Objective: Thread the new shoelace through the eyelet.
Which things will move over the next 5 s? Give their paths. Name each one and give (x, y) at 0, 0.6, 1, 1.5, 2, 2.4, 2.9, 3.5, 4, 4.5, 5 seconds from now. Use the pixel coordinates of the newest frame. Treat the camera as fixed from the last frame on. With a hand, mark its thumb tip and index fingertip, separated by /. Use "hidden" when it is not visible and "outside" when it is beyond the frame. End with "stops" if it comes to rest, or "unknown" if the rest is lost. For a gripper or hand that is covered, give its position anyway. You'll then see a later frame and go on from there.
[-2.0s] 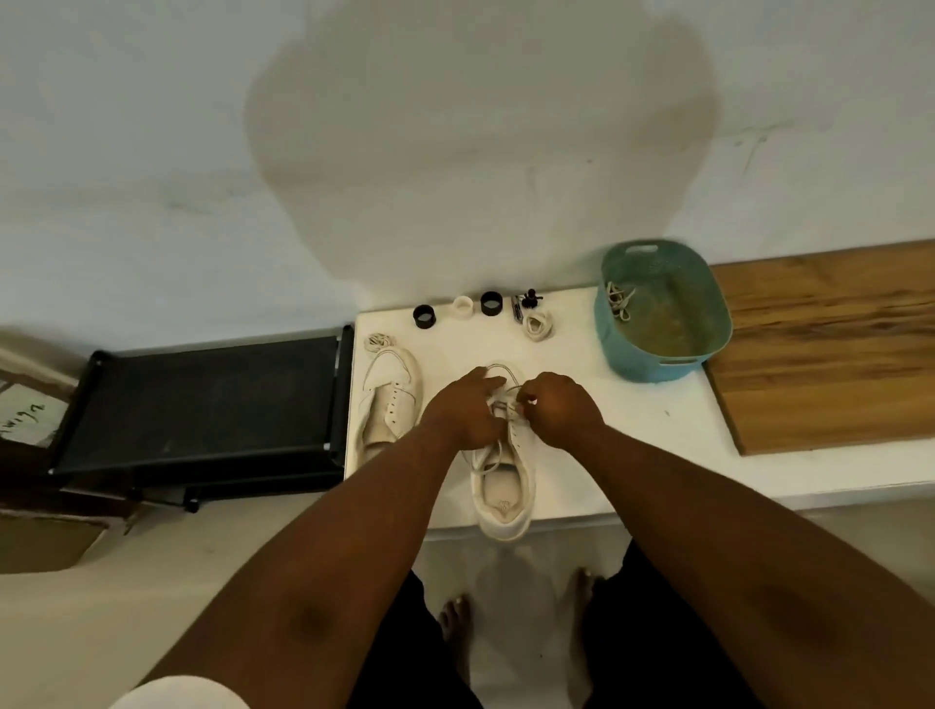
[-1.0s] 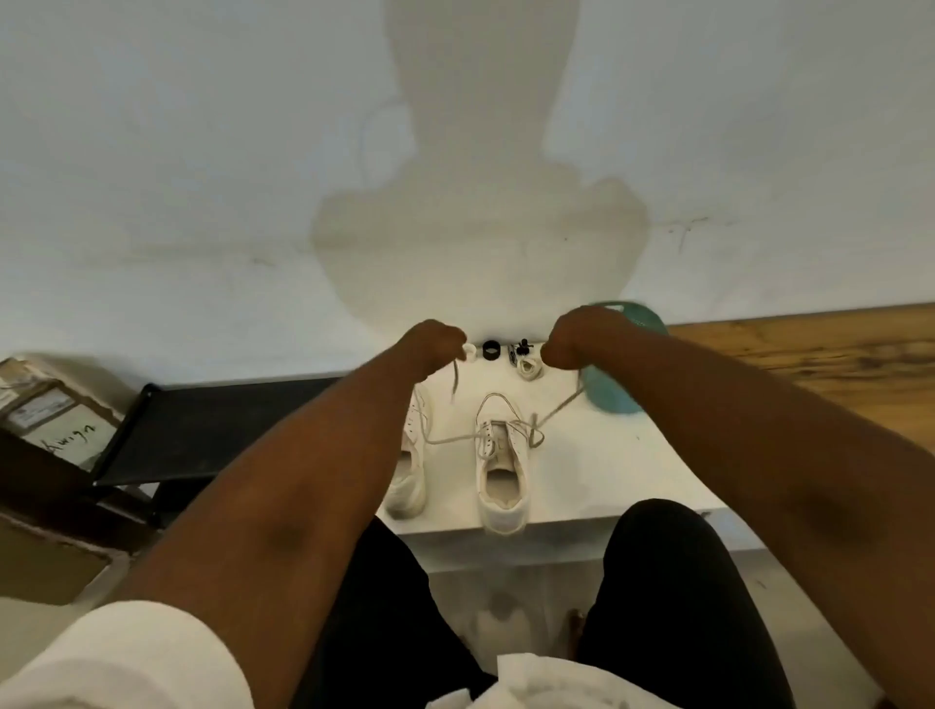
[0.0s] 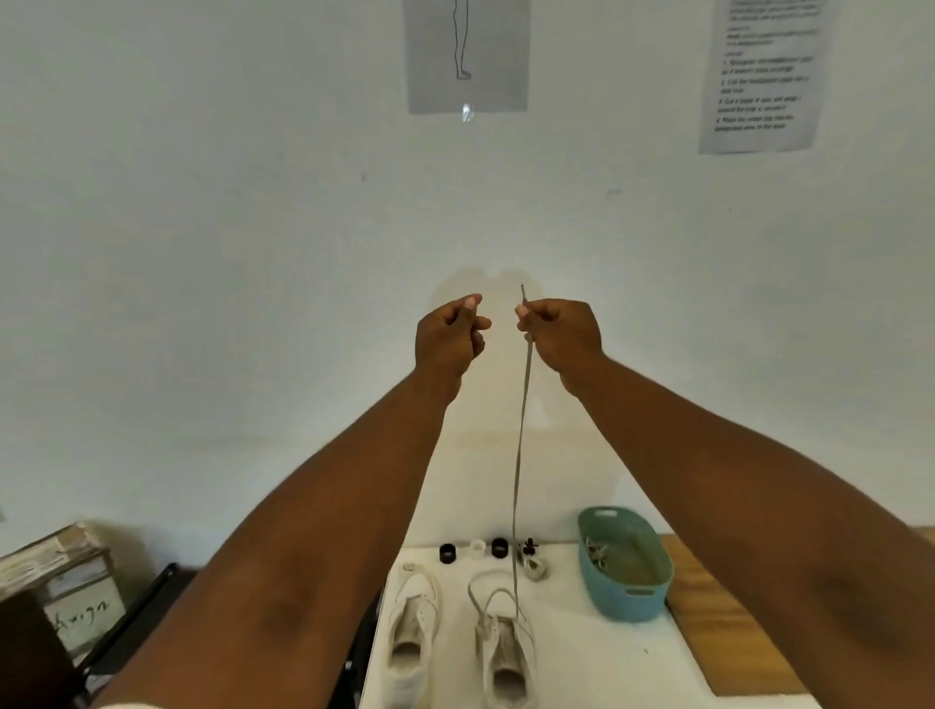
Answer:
white sneaker: (505, 655) (505, 655) (511, 668) (510, 662) (504, 668) (501, 656) (500, 650) (500, 658) (504, 664) (512, 678) (507, 673)
off-white shoelace: (519, 453) (533, 603) (537, 647) (539, 638) (521, 516) (522, 456) (511, 450) (512, 465) (547, 623) (504, 631) (495, 634)
left hand: (474, 308)/(481, 304) (464, 593)/(464, 594) (505, 680)/(505, 682) (503, 661)/(495, 656) (490, 403)/(496, 411) (498, 316)/(506, 321) (497, 294)/(504, 300) (470, 303)/(477, 311) (485, 565)/(473, 560) (507, 658)/(495, 649) (483, 634)/(478, 643)
right hand: (521, 309)/(517, 316) (502, 540)/(506, 550) (504, 594)/(506, 603) (516, 581)/(517, 590) (517, 413)/(511, 421) (522, 314)/(512, 328) (513, 292)/(503, 301) (520, 322)/(512, 329) (535, 569)/(538, 584) (510, 652)/(516, 653) (499, 641)/(510, 640)

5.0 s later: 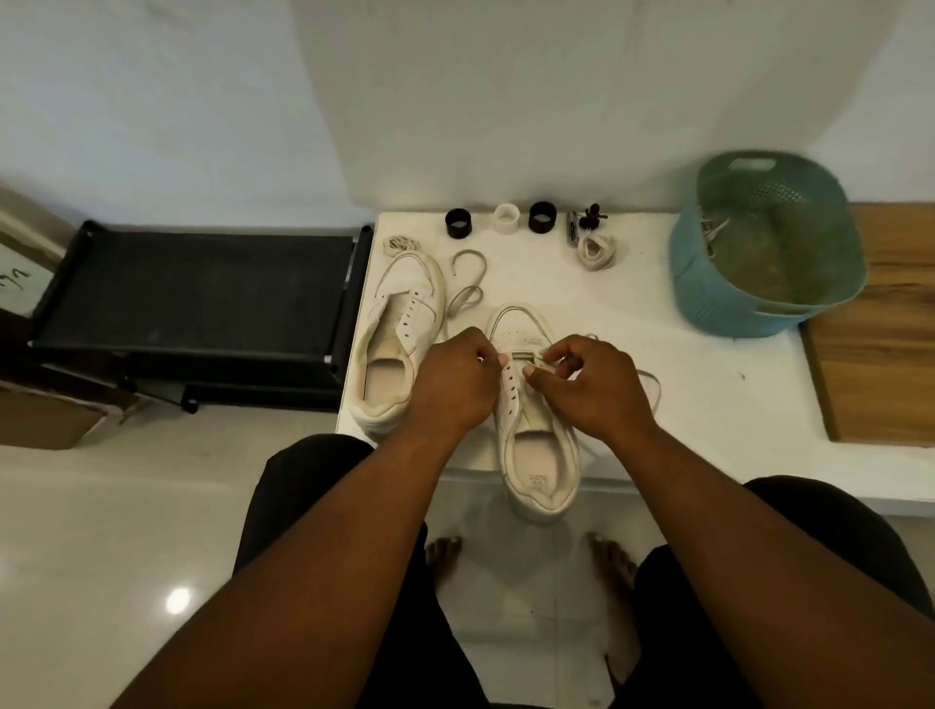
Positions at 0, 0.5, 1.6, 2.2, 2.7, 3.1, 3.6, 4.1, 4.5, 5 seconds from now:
white sneaker: (532, 415) (528, 415) (546, 419) (548, 424) (550, 423) (556, 421) (557, 422) (559, 423) (560, 424) (564, 417)
left hand: (501, 352)/(494, 362) (507, 347)/(496, 329) (539, 368)/(523, 365) (503, 350)/(510, 357) (512, 368)/(501, 382) (507, 331)/(501, 337) (482, 319)/(488, 326) (518, 334)/(508, 367) (518, 371)/(497, 388) (489, 296)/(494, 316)
right hand: (525, 368)/(543, 364) (545, 365)/(551, 376) (538, 368)/(534, 367) (527, 386)/(526, 368) (529, 396)/(569, 305) (531, 393)/(590, 298) (533, 394)/(592, 303) stops

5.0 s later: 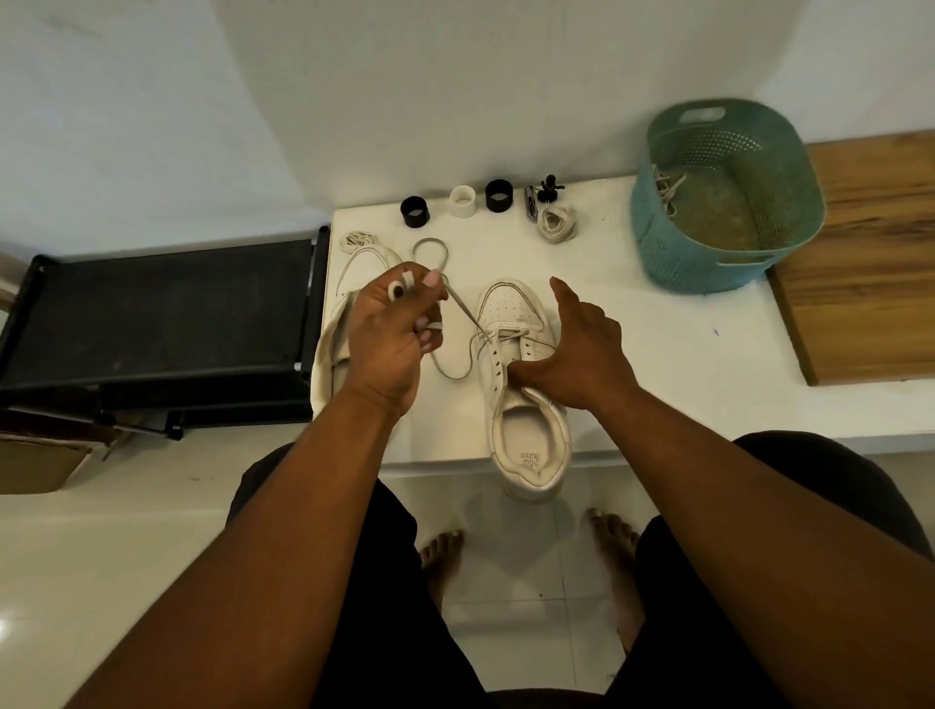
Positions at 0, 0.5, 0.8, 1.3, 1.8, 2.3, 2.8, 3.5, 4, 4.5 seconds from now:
off-white shoelace: (467, 319) (460, 350) (457, 325) (462, 350) (499, 324) (521, 335) (528, 339) (525, 341) (536, 345) (552, 336)
left hand: (438, 277)/(442, 296) (438, 262)/(415, 257) (399, 255)/(459, 272) (440, 272)/(402, 261) (505, 312)/(508, 317) (512, 333)/(517, 341) (521, 343)/(522, 347) (519, 344)/(517, 351) (536, 369)/(493, 307) (532, 367)/(486, 314)
right hand: (501, 369)/(558, 282) (531, 309)/(552, 279) (486, 316)/(482, 318) (474, 293)/(476, 304) (498, 321)/(511, 314) (525, 351)/(541, 345) (557, 355)/(544, 334) (531, 347)/(534, 349) (594, 299)/(588, 296) (601, 282)/(600, 288)

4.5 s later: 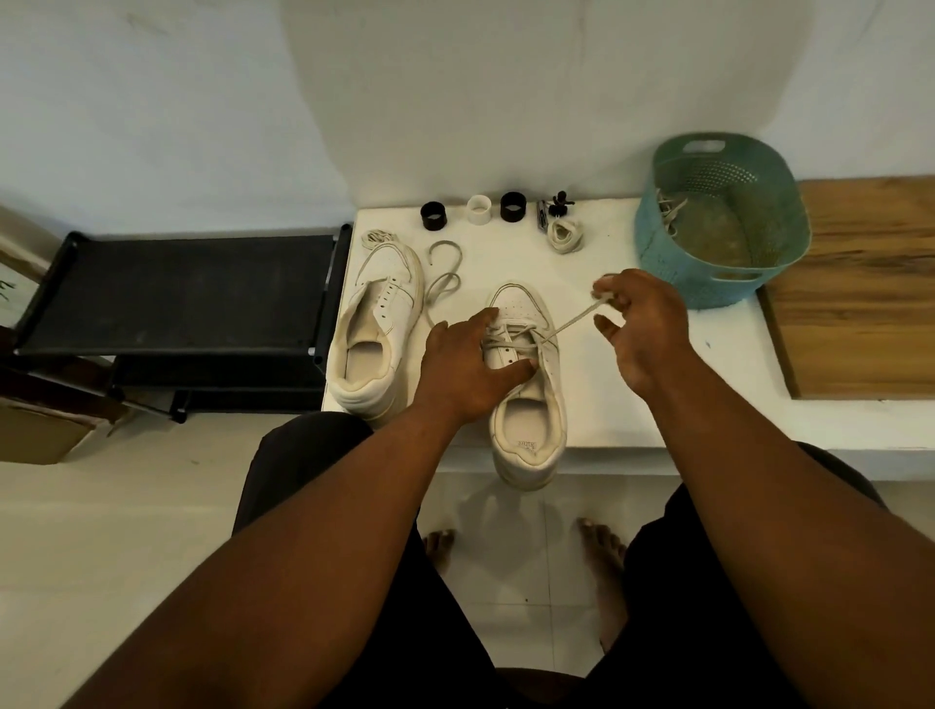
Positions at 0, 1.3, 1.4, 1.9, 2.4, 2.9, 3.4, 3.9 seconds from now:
white sneaker: (526, 389) (523, 387) (520, 389) (523, 386) (523, 387) (524, 388) (524, 411) (524, 411)
off-white shoelace: (555, 330) (547, 345) (543, 349) (554, 344) (555, 344) (554, 346) (539, 332) (548, 331)
left hand: (535, 358)/(495, 310) (503, 353)/(471, 299) (507, 354)/(472, 298) (526, 358)/(479, 298) (525, 356)/(477, 297) (514, 356)/(472, 297) (561, 337)/(569, 303) (565, 341)/(578, 301)
right hand: (603, 284)/(602, 287) (602, 344)/(614, 355) (585, 361)/(591, 354) (617, 358)/(621, 357) (610, 346)/(622, 349) (580, 349)/(605, 357) (547, 325)/(544, 336) (571, 321)/(563, 327)

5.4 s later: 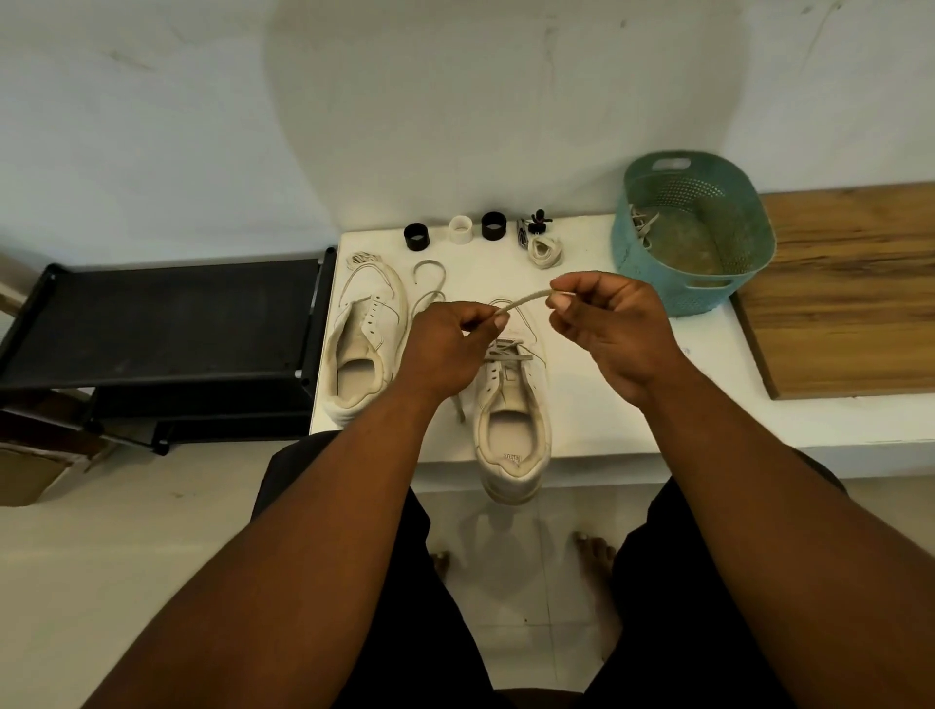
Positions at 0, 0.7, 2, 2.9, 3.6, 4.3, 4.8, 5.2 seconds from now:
off-white shoelace: (516, 304) (494, 351) (483, 352) (471, 352) (476, 349) (463, 340) (474, 350) (474, 350)
left hand: (501, 317)/(504, 319) (491, 393)/(482, 387) (481, 365)/(481, 373) (449, 320)/(459, 332) (458, 309)/(469, 338) (413, 273)/(418, 308) (458, 308)/(471, 282) (440, 287)/(453, 283)
right hand: (555, 302)/(553, 288) (512, 347)/(505, 341) (502, 369)/(492, 351) (497, 397)/(533, 343) (501, 395)/(539, 336) (513, 372)/(540, 355) (515, 329)/(515, 320) (482, 337)/(482, 344)

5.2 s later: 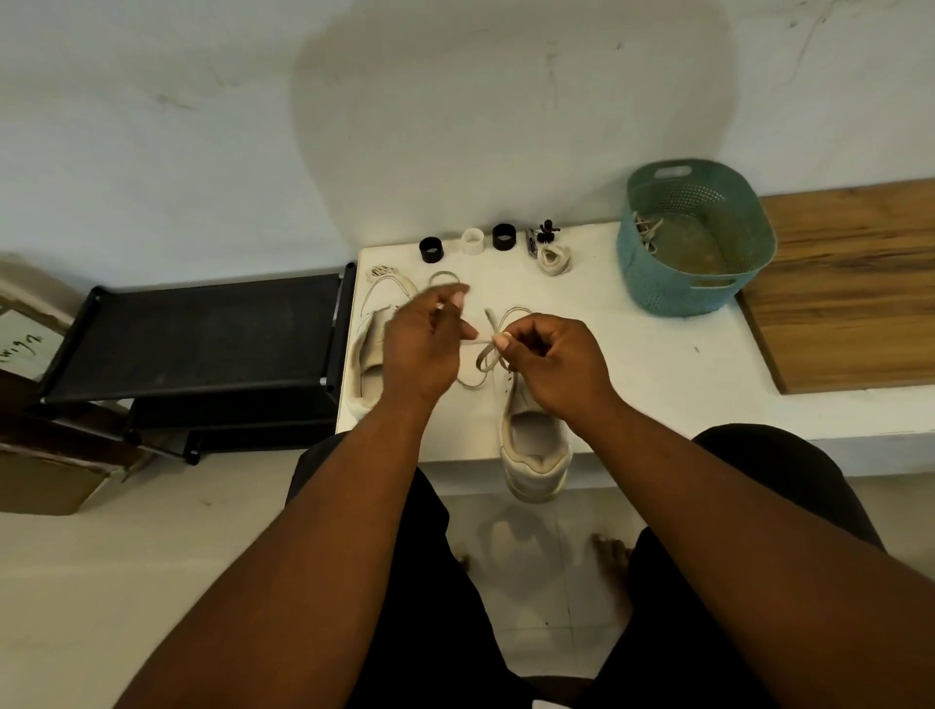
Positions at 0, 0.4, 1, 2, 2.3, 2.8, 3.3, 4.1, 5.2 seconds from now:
off-white shoelace: (488, 351) (494, 350) (507, 324) (541, 365) (545, 367) (549, 371) (554, 371) (527, 365) (533, 363)
left hand: (455, 293)/(467, 290) (447, 307)/(462, 272) (491, 327)/(483, 335) (543, 371)/(531, 387) (535, 374)/(534, 386) (540, 371)/(541, 376) (547, 399)/(496, 322) (533, 385)/(477, 324) (532, 399)/(475, 312)
right hand: (495, 338)/(496, 344) (543, 316)/(539, 308) (543, 313)/(540, 318) (554, 388)/(555, 388) (562, 390)/(555, 387) (561, 378)/(558, 384) (603, 327)/(600, 326) (557, 375)/(551, 366) (561, 379)/(558, 376)

